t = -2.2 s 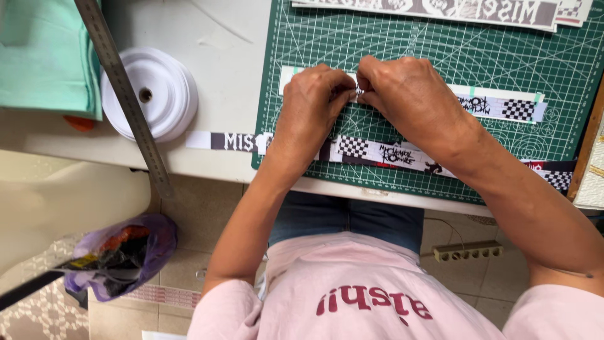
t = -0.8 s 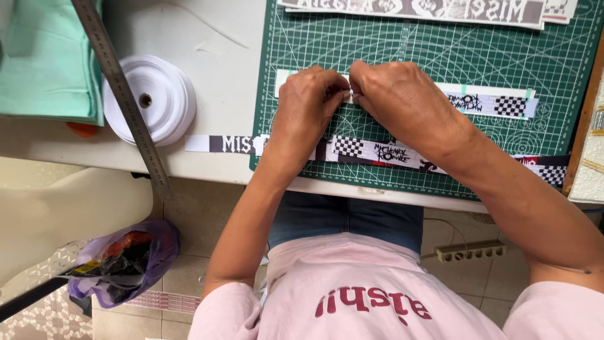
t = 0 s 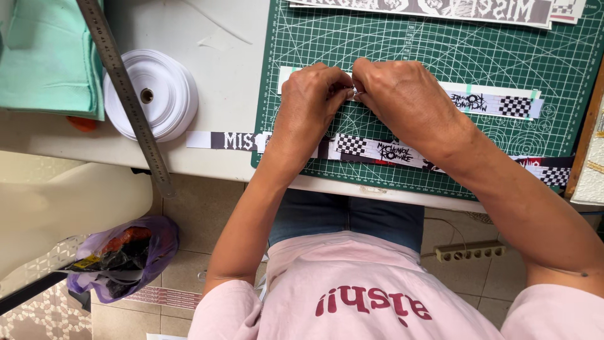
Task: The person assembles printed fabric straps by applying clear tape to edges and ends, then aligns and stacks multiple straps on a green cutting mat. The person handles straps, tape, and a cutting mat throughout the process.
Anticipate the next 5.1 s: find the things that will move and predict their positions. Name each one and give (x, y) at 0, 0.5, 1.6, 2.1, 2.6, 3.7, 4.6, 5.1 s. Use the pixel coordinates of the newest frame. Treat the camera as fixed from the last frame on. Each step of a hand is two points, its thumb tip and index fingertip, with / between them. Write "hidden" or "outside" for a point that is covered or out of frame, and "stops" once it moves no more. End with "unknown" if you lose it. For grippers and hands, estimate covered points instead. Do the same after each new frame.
white checkered printed strap with taped paper backing: (453, 97) (452, 97) (402, 84) (404, 83) (421, 77) (548, 163) outside hidden
left hand: (352, 90)/(351, 83) (347, 91)/(347, 83) (318, 143)/(318, 128) (290, 147)/(290, 134) (284, 126)/(279, 109) (546, 169)/outside unknown
right hand: (355, 92)/(366, 84) (355, 91)/(366, 85) (550, 102)/(557, 87) (550, 100)/(556, 95) (555, 99)/(596, 66) outside unknown

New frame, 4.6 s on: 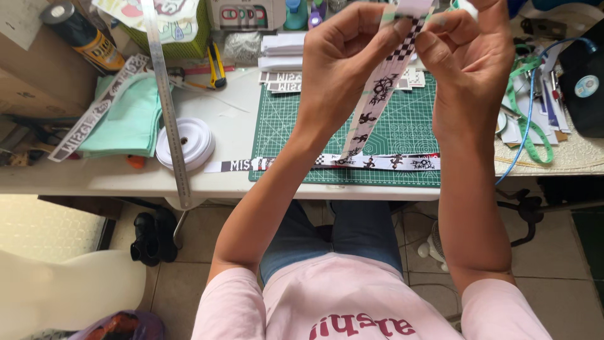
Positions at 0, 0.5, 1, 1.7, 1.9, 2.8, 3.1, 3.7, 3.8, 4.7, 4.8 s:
white checkered printed strap with taped paper backing: (378, 93) (384, 92) (388, 93) (387, 91) (388, 91) (391, 92) (385, 90) (410, 58) (406, 61) (382, 79) (380, 79)
left hand: (399, 33)/(403, 26) (406, 30)/(404, 22) (413, 32)/(409, 21) (415, 34)/(413, 22) (416, 38)/(415, 26) (413, 41)/(413, 28) (411, 40)/(410, 30) (401, 55)/(394, 35) (396, 53)/(390, 26) (389, 46)/(379, 34) (388, 44)/(379, 32)
right hand: (418, 38)/outside (441, 44)/(440, 26) (450, 33)/(445, 22) (442, 28)/(442, 26) (440, 30)/(447, 27) (438, 31)/(441, 35) (444, 46)/(448, 28) (440, 21)/(451, 26) (436, 25)/(443, 25) (420, 29)/(427, 19) (419, 29)/(426, 18)

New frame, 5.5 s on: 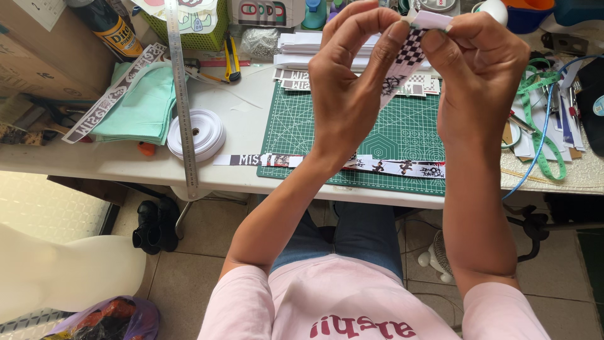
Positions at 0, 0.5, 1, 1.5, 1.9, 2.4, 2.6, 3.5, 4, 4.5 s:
white checkered printed strap with taped paper backing: (396, 76) (387, 86) (391, 94) (382, 94) (386, 106) (376, 101) (378, 101) (381, 105) (387, 111) (387, 112)
left hand: (404, 40)/(402, 33) (398, 39)/(405, 29) (404, 51)/(405, 25) (385, 80)/(388, 66) (387, 83)/(390, 70) (379, 81)/(378, 65) (384, 81)/(383, 65) (390, 88)/(391, 74) (388, 93)/(389, 70) (390, 94)/(392, 67)
right hand: (430, 36)/(435, 33) (434, 34)/(433, 21) (447, 20)/(448, 10) (462, 28)/(452, 8) (402, 87)/(431, 69) (393, 99)/(399, 78) (399, 94)/(402, 73) (402, 86)/(406, 79) stops

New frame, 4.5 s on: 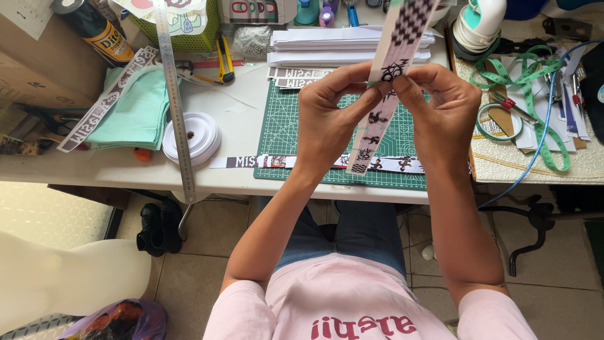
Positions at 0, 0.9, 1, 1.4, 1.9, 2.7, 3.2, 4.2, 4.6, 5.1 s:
white checkered printed strap with taped paper backing: (380, 109) (383, 98) (382, 98) (379, 100) (378, 100) (376, 100) (384, 92) (359, 83) (360, 84) (365, 88)
left hand: (383, 90)/(383, 63) (372, 92)/(366, 72) (372, 91)/(366, 72) (373, 89)/(367, 73) (372, 85)/(368, 76) (367, 77)/(370, 55) (381, 108)/(384, 101) (364, 93)/(360, 81) (364, 96)/(361, 83) (369, 98)/(367, 86)
right hand: (394, 79)/(397, 75) (400, 75)/(406, 76) (399, 75)/(404, 76) (396, 76)/(401, 74) (395, 78)/(399, 77) (394, 69)/(396, 67) (410, 43)/(412, 33) (369, 105)/(379, 99) (376, 101)/(380, 87) (380, 101)/(383, 90)

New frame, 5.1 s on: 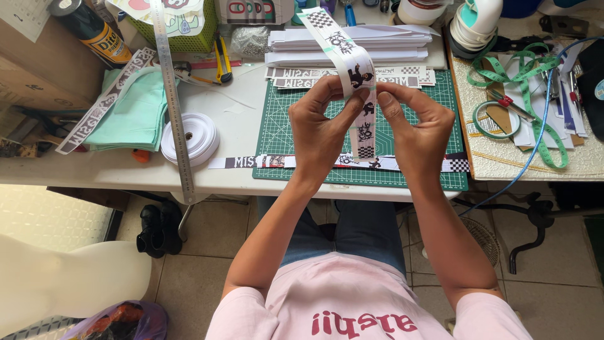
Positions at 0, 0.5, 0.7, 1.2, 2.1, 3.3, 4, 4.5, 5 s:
white checkered printed strap with taped paper backing: (361, 85) (365, 87) (366, 88) (372, 87) (370, 102) (377, 136) (411, 140) (420, 133) (375, 155)
left hand: (366, 95)/(364, 83) (368, 100)/(367, 86) (369, 102)/(368, 88) (360, 98)/(365, 84) (370, 106)/(371, 97) (360, 136)/(361, 131) (378, 187)/(381, 178) (405, 180)/(407, 163) (383, 171)/(388, 162)
right hand: (377, 97)/(380, 86) (376, 102)/(379, 90) (377, 103)/(378, 92) (380, 97)/(382, 93) (385, 107)/(379, 96) (427, 136)/(364, 144) (462, 85)/(451, 84) (427, 118)/(429, 117) (397, 114)/(389, 97)

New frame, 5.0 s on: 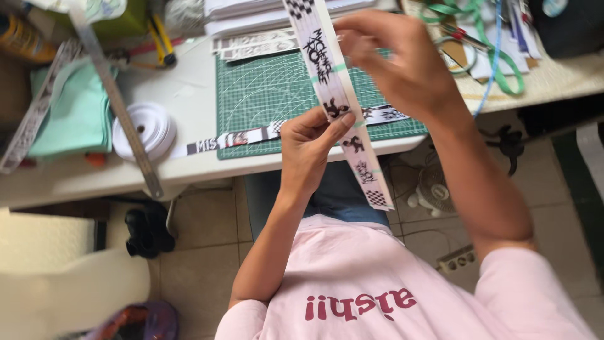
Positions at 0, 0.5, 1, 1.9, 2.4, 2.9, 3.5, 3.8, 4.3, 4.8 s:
white checkered printed strap with taped paper backing: (337, 106) (308, 106) (303, 111) (306, 113) (309, 114) (315, 115) (311, 114) (301, 102) (299, 91) (310, 98)
left hand: (348, 121)/(352, 110) (316, 109)/(317, 121) (315, 122)/(310, 112) (316, 125)/(312, 112) (318, 127)/(315, 115) (323, 130)/(322, 116) (312, 122)/(313, 108) (297, 101)/(302, 93) (300, 99)/(302, 93) (305, 104)/(302, 92)
right hand: (345, 49)/(335, 32) (330, 124)/(345, 105) (326, 126)/(330, 109) (329, 122)/(329, 113) (331, 126)/(332, 118) (333, 125)/(333, 121) (332, 136)/(332, 129) (327, 139)/(328, 134) (330, 126)/(330, 100) (328, 125)/(329, 94)

